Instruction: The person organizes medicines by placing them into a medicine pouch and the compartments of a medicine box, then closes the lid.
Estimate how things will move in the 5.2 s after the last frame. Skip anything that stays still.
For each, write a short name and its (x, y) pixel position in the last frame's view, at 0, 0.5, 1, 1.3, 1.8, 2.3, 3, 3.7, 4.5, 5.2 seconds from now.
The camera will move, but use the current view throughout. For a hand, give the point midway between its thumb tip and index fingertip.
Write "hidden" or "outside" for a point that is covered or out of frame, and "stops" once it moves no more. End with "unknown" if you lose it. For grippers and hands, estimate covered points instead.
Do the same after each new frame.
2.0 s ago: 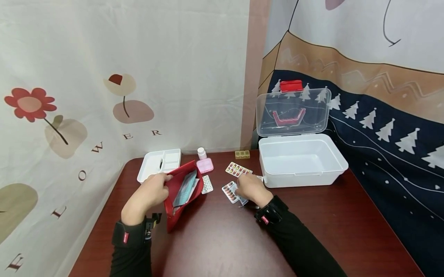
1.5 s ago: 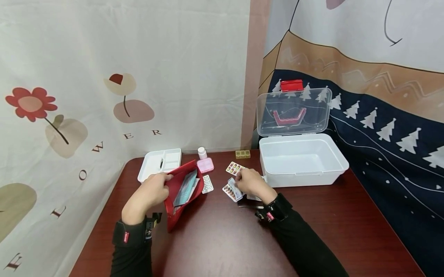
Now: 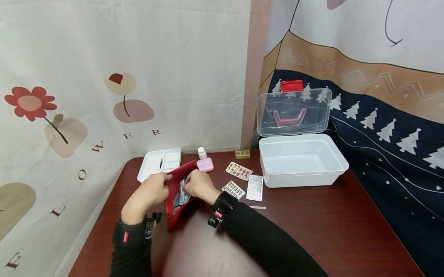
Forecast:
blister pack of dark red capsules: (233, 190) (233, 190) (233, 190) (233, 190) (233, 190) (229, 189) (233, 190) (227, 184) (198, 180) (184, 190)
right hand: (186, 190) (187, 190) (204, 186) (220, 182) (234, 191) (235, 195) (237, 187) (234, 181) (205, 180) (189, 189)

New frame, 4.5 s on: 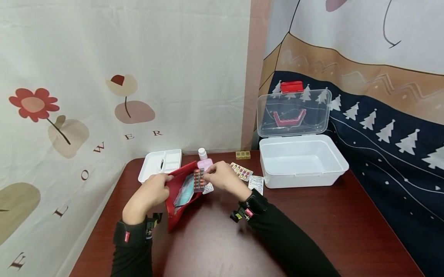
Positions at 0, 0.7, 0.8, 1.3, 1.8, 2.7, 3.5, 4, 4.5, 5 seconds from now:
blister pack of dark red capsules: (199, 180) (185, 190) (185, 191) (183, 194) (183, 191) stops
white-backed blister pack of red and yellow capsules: (256, 185) (256, 185) (256, 185) (256, 185) (256, 185) (256, 185) (256, 185) (251, 186) (248, 187) (245, 188)
right hand: (205, 180) (189, 189) (189, 190) (188, 193) (187, 187) (192, 190) (231, 178) (247, 183) (248, 186) (246, 188)

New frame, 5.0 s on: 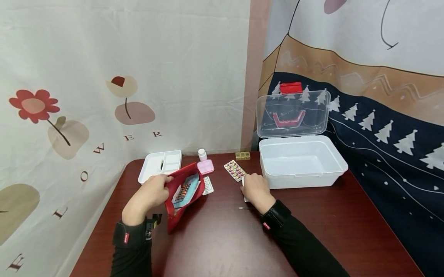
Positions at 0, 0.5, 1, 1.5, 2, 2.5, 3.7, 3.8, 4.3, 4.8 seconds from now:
white-backed blister pack of red and yellow capsules: (245, 188) (242, 184) (242, 181) (241, 183) (229, 182) (204, 182) (186, 186) stops
right hand: (246, 188) (245, 191) (245, 190) (246, 185) (234, 179) (210, 179) (191, 184) (191, 184) (194, 184) (211, 181)

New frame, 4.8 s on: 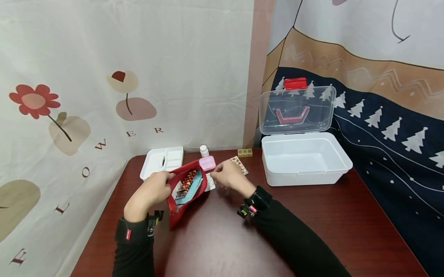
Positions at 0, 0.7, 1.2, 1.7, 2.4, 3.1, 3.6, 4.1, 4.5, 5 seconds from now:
thin glass thermometer: (253, 209) (253, 209) (247, 208) (246, 205) (226, 193) (181, 187) (178, 191) hidden hidden hidden
right hand: (213, 178) (247, 198) (257, 211) (254, 207) (230, 193) (187, 186) (182, 192) (185, 186) (204, 170) (214, 180)

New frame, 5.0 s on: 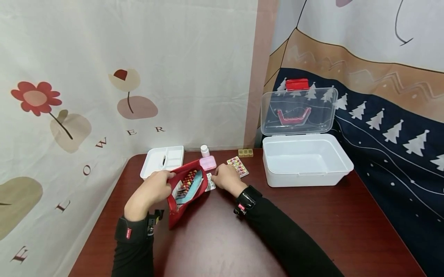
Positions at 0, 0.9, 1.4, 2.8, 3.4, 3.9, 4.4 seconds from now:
small silver blister pack of round tablets: (210, 182) (215, 184) (222, 183) (182, 189) stops
right hand: (214, 180) (222, 186) (226, 183) (186, 189) (210, 177) (239, 172) (243, 174)

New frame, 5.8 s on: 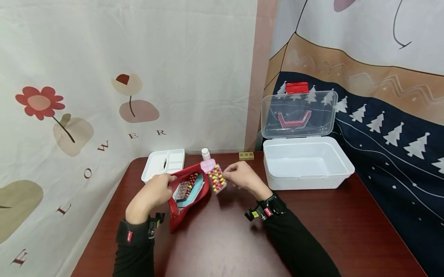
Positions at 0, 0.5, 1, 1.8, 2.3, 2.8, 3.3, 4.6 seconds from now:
red zippered medicine pouch: (187, 195) (186, 195) (185, 196) (187, 194) (187, 195) (187, 194) (198, 192) (234, 187)
blister pack of red and yellow capsules: (216, 179) (197, 185) (190, 182) (192, 185) stops
left hand: (174, 185) (174, 185) (174, 185) (175, 185) (175, 185) (177, 186) (187, 184) (229, 175)
right hand: (223, 178) (203, 186) (194, 186) (212, 196) (208, 201) (205, 195) (221, 190) (244, 180)

